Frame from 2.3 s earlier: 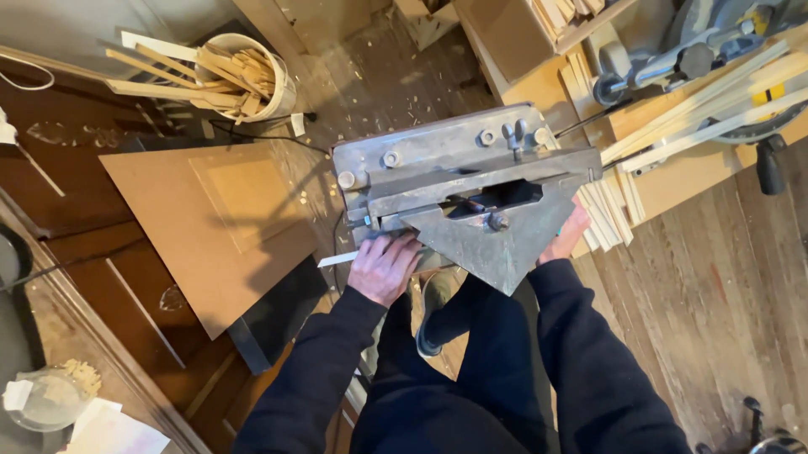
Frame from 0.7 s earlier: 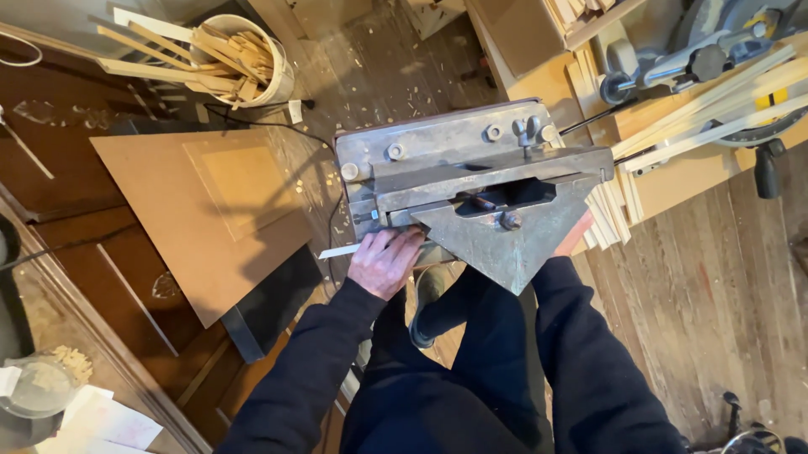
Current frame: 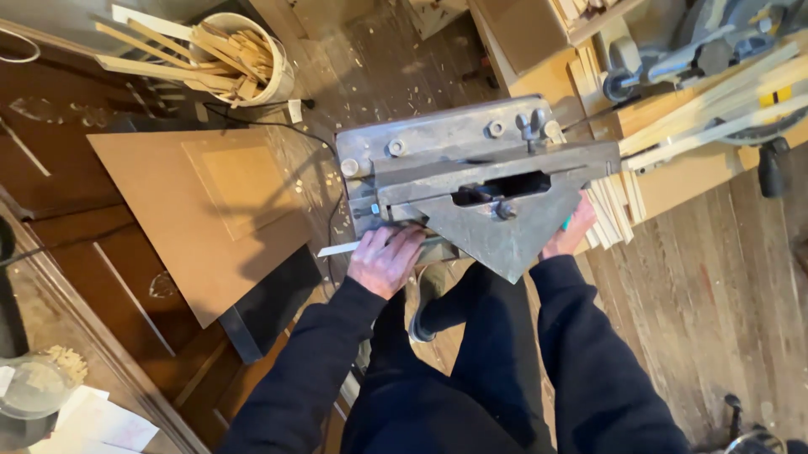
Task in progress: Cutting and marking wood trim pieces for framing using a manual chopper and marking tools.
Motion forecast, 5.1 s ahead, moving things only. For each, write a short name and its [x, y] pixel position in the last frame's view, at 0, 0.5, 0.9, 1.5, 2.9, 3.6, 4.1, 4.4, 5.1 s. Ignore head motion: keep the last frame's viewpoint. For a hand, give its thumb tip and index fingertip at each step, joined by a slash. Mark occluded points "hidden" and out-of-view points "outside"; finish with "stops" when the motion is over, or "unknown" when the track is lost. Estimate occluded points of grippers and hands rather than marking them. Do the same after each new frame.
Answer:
teal pencil: [566, 223] [566, 221] [567, 220] [566, 220] [566, 221] [569, 219] [566, 215] [564, 213] [559, 207]
right hand: [559, 195]/[558, 188] [581, 196]/[559, 190] [557, 196]/[565, 206] [568, 186]/[555, 185] [588, 203]/[574, 191] [553, 195]/[555, 194] [576, 201]/[564, 193] [565, 196]/[557, 202] [569, 185]/[558, 182]

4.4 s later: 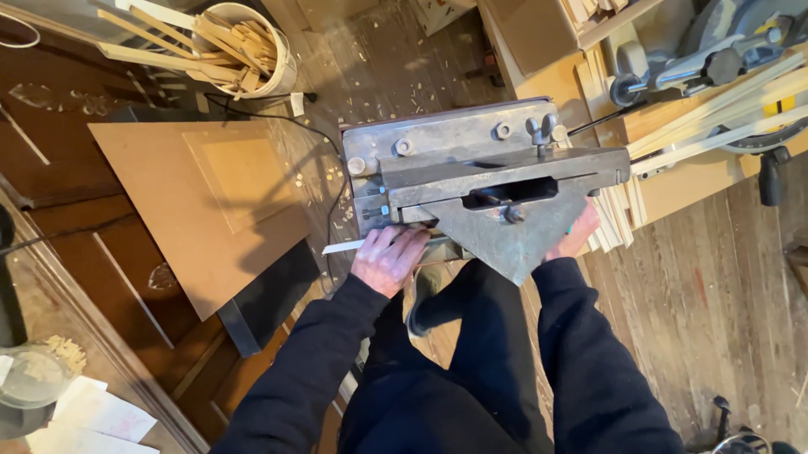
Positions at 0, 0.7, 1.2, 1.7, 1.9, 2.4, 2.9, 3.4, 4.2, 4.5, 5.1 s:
short pale wood trim strip: [375, 242] [370, 237] [391, 300] [471, 399] [519, 414] [523, 374] [568, 372] outside outside outside outside
short pale wood trim strip: hidden hidden hidden [604, 181] [604, 181] [589, 177] [664, 281] [705, 385] outside outside outside
teal pencil: [566, 214] [562, 208] [569, 277] [578, 379] [586, 377] [613, 235] [700, 334] outside outside outside outside
left hand: [418, 251]/[424, 232] [423, 245]/[415, 233] [406, 294]/[409, 279] [465, 372]/[476, 358] [511, 385]/[519, 378] [509, 372]/[513, 355] [551, 366]/[557, 345] [733, 422]/[755, 361] outside [755, 328]/outside [745, 335]/outside
right hand: [568, 197]/[560, 202] [572, 186]/[561, 182] [562, 202]/[561, 193] [541, 348]/[546, 316] [546, 387]/[541, 358] [591, 224]/[601, 213] [672, 315]/[672, 301] [786, 349]/[778, 311] outside outside outside

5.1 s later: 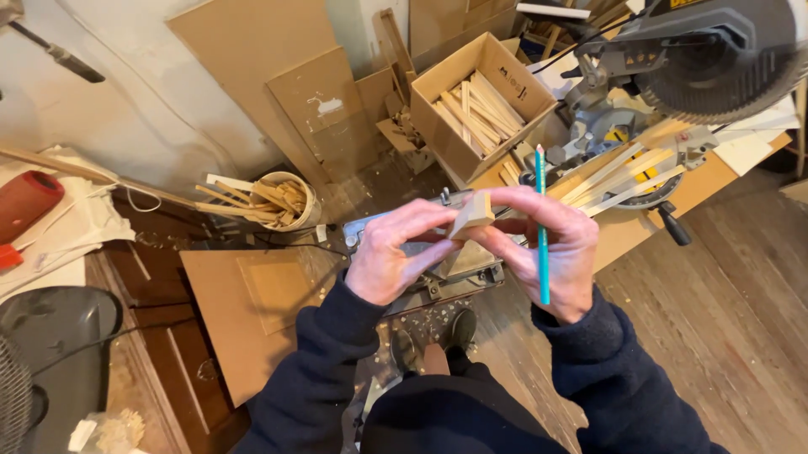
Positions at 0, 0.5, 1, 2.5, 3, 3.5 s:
short pale wood trim strip: [467, 216] [484, 209] [561, 308] [534, 271] stops
short pale wood trim strip: [478, 218] [490, 209] [570, 310] [625, 230] [582, 176] [671, 188]
teal pencil: [542, 226] [558, 210] [634, 339] [665, 265] [627, 173] [712, 215]
left hand: [451, 246]/[455, 214] [468, 253]/[466, 220] [532, 326]/[539, 298] [548, 285]/[528, 279] [544, 324]/[530, 311] [574, 254]/[563, 245]
right hand: [473, 226]/[480, 191] [493, 220]/[497, 178] [571, 325]/[579, 290] [639, 266]/[641, 249] [612, 177]/[607, 169] [679, 213]/[684, 198]

